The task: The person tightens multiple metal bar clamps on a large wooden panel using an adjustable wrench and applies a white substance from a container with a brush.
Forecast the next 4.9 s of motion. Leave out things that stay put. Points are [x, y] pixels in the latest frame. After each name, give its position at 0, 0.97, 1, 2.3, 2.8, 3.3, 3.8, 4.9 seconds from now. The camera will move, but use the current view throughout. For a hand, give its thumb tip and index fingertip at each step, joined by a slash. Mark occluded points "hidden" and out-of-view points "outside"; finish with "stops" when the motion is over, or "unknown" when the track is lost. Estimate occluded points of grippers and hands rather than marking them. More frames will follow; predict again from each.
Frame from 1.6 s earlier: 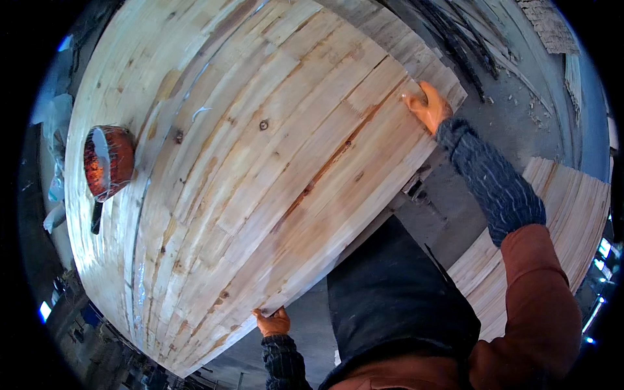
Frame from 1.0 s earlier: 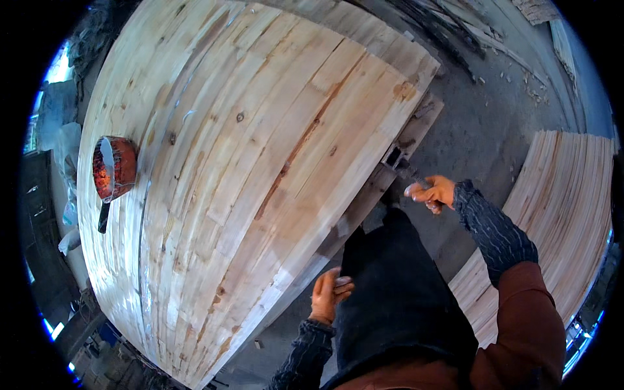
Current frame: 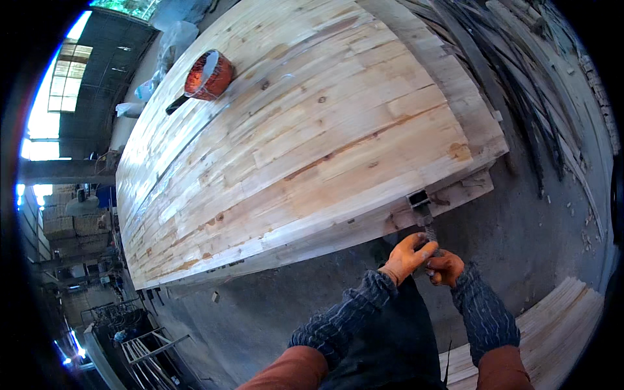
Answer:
metal bar clamp with screw: [423, 213] [423, 210] [423, 210] [409, 228] hidden hidden hidden hidden
left hand: [432, 246]/[423, 235] [436, 244]/[426, 236] [436, 244]/[426, 236] [275, 367]/[283, 366] [199, 356]/[206, 351] [247, 380]/[250, 378] [157, 334]/[161, 331] [148, 305]/[153, 304]
right hand: [429, 257]/[426, 259] [430, 250]/[434, 249] [429, 250]/[436, 249] [374, 275]/[377, 275] [239, 249]/[242, 249] [163, 300]/[164, 299] [159, 301]/[161, 303] [162, 330]/[165, 327]

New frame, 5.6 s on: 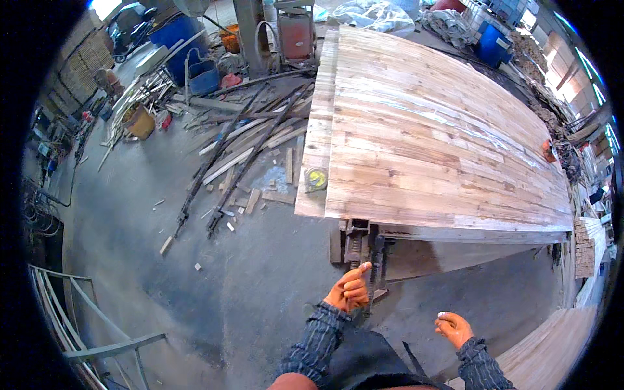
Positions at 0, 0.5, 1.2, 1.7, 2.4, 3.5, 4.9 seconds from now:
left hand: [355, 269]/[365, 267] [353, 270]/[361, 267] [359, 272]/[364, 272] [370, 274]/[379, 275] [373, 275]/[380, 272] [320, 187]/[322, 161] [354, 271]/[363, 273]
right hand: [442, 323]/[442, 316] [443, 320]/[441, 315] [453, 330]/[453, 325] [432, 342]/[433, 337] [439, 352]/[438, 349] [431, 367]/[432, 365] [432, 386]/outside

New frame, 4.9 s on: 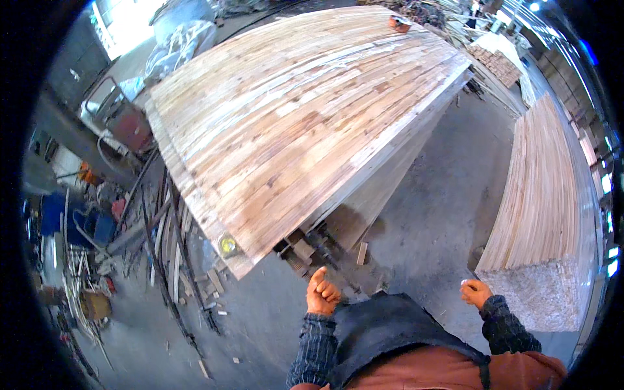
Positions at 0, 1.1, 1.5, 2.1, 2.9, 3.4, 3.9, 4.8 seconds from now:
adjustable wrench: hidden hidden hidden hidden hidden [454, 68] [462, 65] [480, 65]
left hand: [316, 274]/[322, 270] [347, 230]/[341, 235] [440, 103]/[438, 106] [431, 82]/[434, 89] [452, 85]/[450, 85] [460, 78]/[459, 82] [462, 81]/[459, 83] [467, 75]/[463, 80]
right hand: [464, 285]/[464, 291] [508, 174]/[506, 174] [515, 207]/[515, 208] [522, 134]/[522, 135] [493, 92]/[492, 93] [462, 73]/[460, 73] [468, 67]/[466, 67] [485, 64]/[483, 67]

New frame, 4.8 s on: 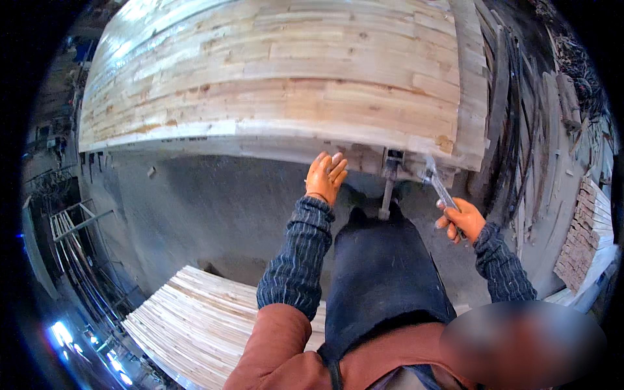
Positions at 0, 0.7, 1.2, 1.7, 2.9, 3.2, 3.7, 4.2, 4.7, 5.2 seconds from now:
adjustable wrench: [442, 192] [402, 219] [419, 217] [389, 198] [405, 221] [408, 223] [421, 224] [388, 204] [421, 232] [411, 215]
metal bar clamp with screw: [391, 173] [392, 168] [396, 165] [384, 168] [390, 167] [387, 165] [395, 167] [384, 167] [395, 162] [400, 159]
left hand: [327, 156]/[327, 153] [368, 198]/[378, 197] [385, 192]/[392, 192] [392, 196]/[382, 185] [376, 194]/[394, 189] [379, 193]/[395, 188] [385, 199]/[387, 188] [389, 204]/[379, 192] [382, 220]/[380, 208] [373, 203]/[382, 194]
right hand: [450, 212]/[443, 206] [429, 234]/[428, 225] [434, 225]/[429, 213] [382, 201]/[383, 195] [431, 234]/[436, 225] [434, 239]/[434, 226] [440, 237]/[437, 226] [389, 204]/[384, 197] [434, 241]/[430, 231] [432, 228]/[438, 222]

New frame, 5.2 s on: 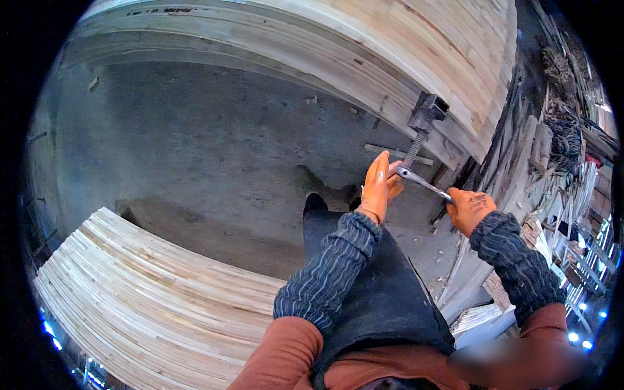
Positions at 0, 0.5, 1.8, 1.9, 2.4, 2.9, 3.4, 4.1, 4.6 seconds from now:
adjustable wrench: [426, 185] [422, 193] [423, 187] [424, 187] [421, 192] [403, 195] [394, 180] [430, 193] [424, 191]
metal bar clamp with screw: [423, 121] [419, 122] [423, 119] [424, 120] [419, 124] [400, 133] [403, 128] [422, 121] [420, 122]
left hand: [383, 159]/[387, 153] [405, 151]/[408, 150] [385, 153]/[391, 151] [388, 151]/[392, 150] [400, 149]/[410, 153] [394, 154]/[396, 148] [415, 158]/[399, 139] [381, 157]/[388, 155] [398, 147]/[405, 148]
right hand: [451, 206]/[456, 201] [434, 207]/[433, 195] [447, 208]/[447, 198] [447, 209]/[448, 200] [443, 210]/[443, 204] [412, 203]/[407, 190] [387, 185]/[383, 172] [448, 216]/[447, 205] [444, 212]/[448, 210]

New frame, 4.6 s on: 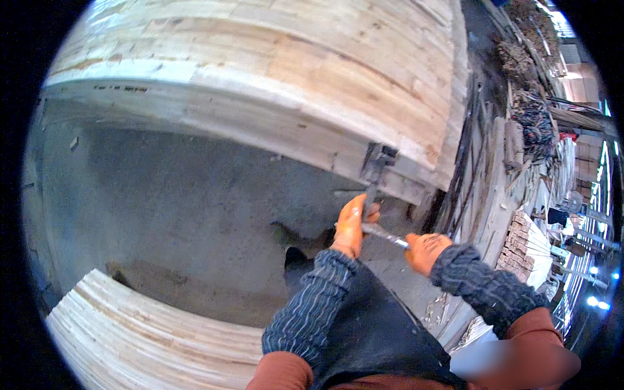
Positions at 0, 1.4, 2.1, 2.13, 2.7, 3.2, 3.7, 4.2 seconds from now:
adjustable wrench: [388, 236] [412, 245] [281, 9] [270, 0] hidden hidden hidden hidden
left hand: [357, 199]/[366, 197] [332, 241]/[313, 229] [89, 201]/[100, 193] [87, 191]/[99, 184] [71, 87]/[77, 91] [70, 83]/[79, 84] [66, 87]/[76, 90] [68, 85]/[77, 85]
right hand: [411, 252]/[416, 248] [424, 262]/[423, 258] [247, 23]/[254, 19] [233, 5]/[241, 4] unknown

